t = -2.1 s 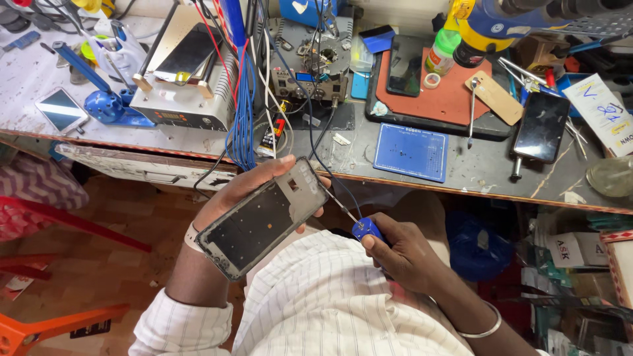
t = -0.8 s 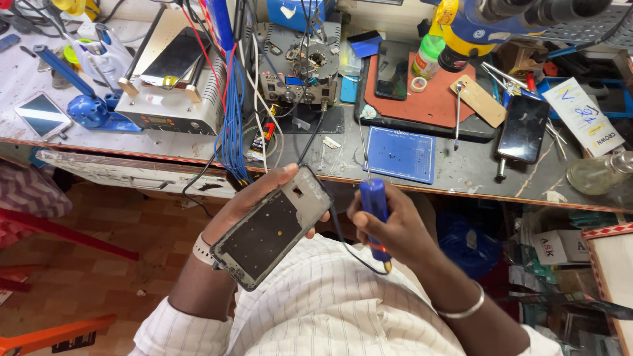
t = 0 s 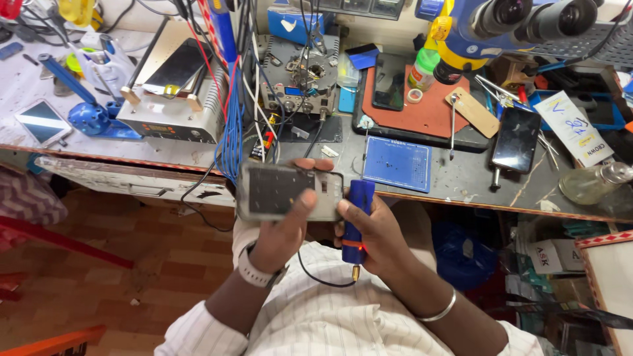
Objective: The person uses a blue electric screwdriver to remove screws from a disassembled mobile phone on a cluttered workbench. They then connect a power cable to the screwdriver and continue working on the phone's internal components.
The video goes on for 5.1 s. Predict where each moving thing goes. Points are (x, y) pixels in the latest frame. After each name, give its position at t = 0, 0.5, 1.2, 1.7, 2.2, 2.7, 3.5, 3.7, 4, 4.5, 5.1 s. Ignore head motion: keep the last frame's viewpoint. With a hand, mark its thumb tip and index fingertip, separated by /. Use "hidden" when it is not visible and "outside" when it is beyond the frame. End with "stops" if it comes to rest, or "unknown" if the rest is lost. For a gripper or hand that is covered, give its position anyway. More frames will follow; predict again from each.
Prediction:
disassembled phone frame: (291, 194) (239, 180) (239, 201) (239, 204) (245, 205) (246, 208) (231, 180) (224, 166) (224, 155) (230, 161) (242, 169)
blue electric screwdriver: (357, 218) (351, 234) (345, 238) (343, 238) (344, 236) (344, 235) (344, 234) (341, 230) stops
left hand: (310, 194)/(310, 165) (266, 178)/(251, 136) (270, 209)/(252, 153) (269, 216)/(250, 153) (269, 222)/(256, 156) (266, 228)/(262, 158) (193, 197)/(259, 149) (170, 168)/(249, 139) (175, 133)/(251, 133) (177, 137)/(253, 136) (183, 150)/(258, 140)
right hand: (345, 204)/(345, 196) (349, 228)/(341, 236) (341, 228)/(338, 242) (341, 230)/(335, 241) (342, 228)/(336, 239) (343, 226)/(337, 241) (340, 229)/(339, 241) (336, 232)/(338, 240) (334, 236)/(336, 226) stops

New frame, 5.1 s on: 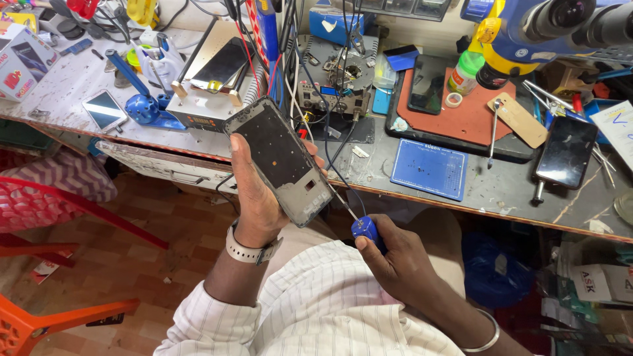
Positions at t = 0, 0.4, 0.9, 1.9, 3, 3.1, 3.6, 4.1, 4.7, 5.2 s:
disassembled phone frame: (279, 162) (286, 167) (289, 172) (298, 181) (312, 193) (312, 192) (304, 190) (312, 195) (315, 200) (315, 201)
left hand: (227, 141)/(295, 136) (239, 144)/(301, 141) (248, 150)/(306, 148) (264, 156)/(325, 166) (291, 168)/(329, 166) (292, 169)/(329, 165) (279, 168)/(323, 163) (289, 169)/(330, 169) (290, 170)/(335, 173) (292, 172)/(335, 176)
right hand: (360, 239)/(363, 227) (359, 238)/(363, 228) (357, 237)/(362, 227) (361, 240)/(359, 240) stops

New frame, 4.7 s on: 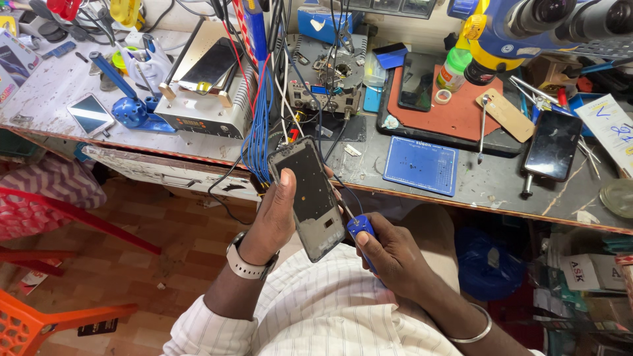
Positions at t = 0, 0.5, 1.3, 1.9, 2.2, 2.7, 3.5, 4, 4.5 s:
disassembled phone frame: (307, 199) (307, 200) (304, 201) (305, 204) (308, 207) (310, 211) (320, 220) (316, 224) (310, 220)
left hand: (281, 170)/(326, 172) (283, 171)/(327, 175) (284, 173)/(326, 177) (286, 176)/(326, 182) (289, 177)/(327, 181) (290, 179)/(326, 187) (298, 182)/(343, 194) (290, 176)/(343, 204) (286, 173)/(339, 204)

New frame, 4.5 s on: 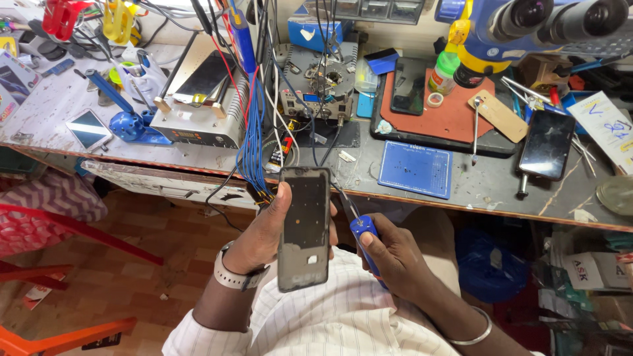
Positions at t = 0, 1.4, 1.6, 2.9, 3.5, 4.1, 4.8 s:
disassembled phone frame: (304, 228) (280, 197) (282, 196) (279, 202) (290, 212) (364, 165) (357, 181)
blue electric screwdriver: (364, 232) (356, 237) (353, 242) (363, 237) (365, 238) (412, 241) (397, 241)
left hand: (278, 183)/(332, 211) (251, 186)/(293, 168) (252, 185)/(294, 168) (243, 181)/(296, 172) (292, 197)/(318, 185) (374, 152)/(370, 143) (345, 178)/(361, 158)
right hand: (364, 234)/(360, 241) (355, 243)/(352, 242) (350, 247)/(350, 244) (359, 237)/(358, 244) (364, 239)/(360, 244) (429, 217)/(408, 218) (391, 231)/(385, 229)

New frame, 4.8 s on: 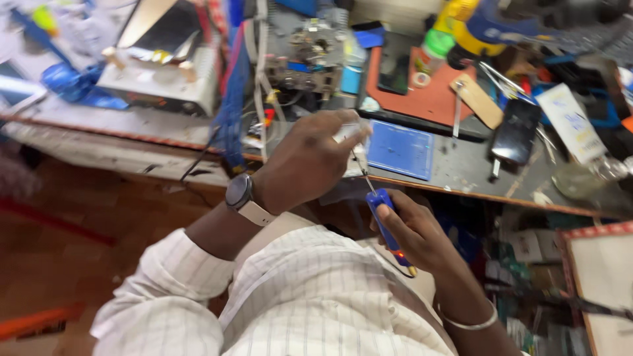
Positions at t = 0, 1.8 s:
left hand: (340, 155)/(359, 134) outside

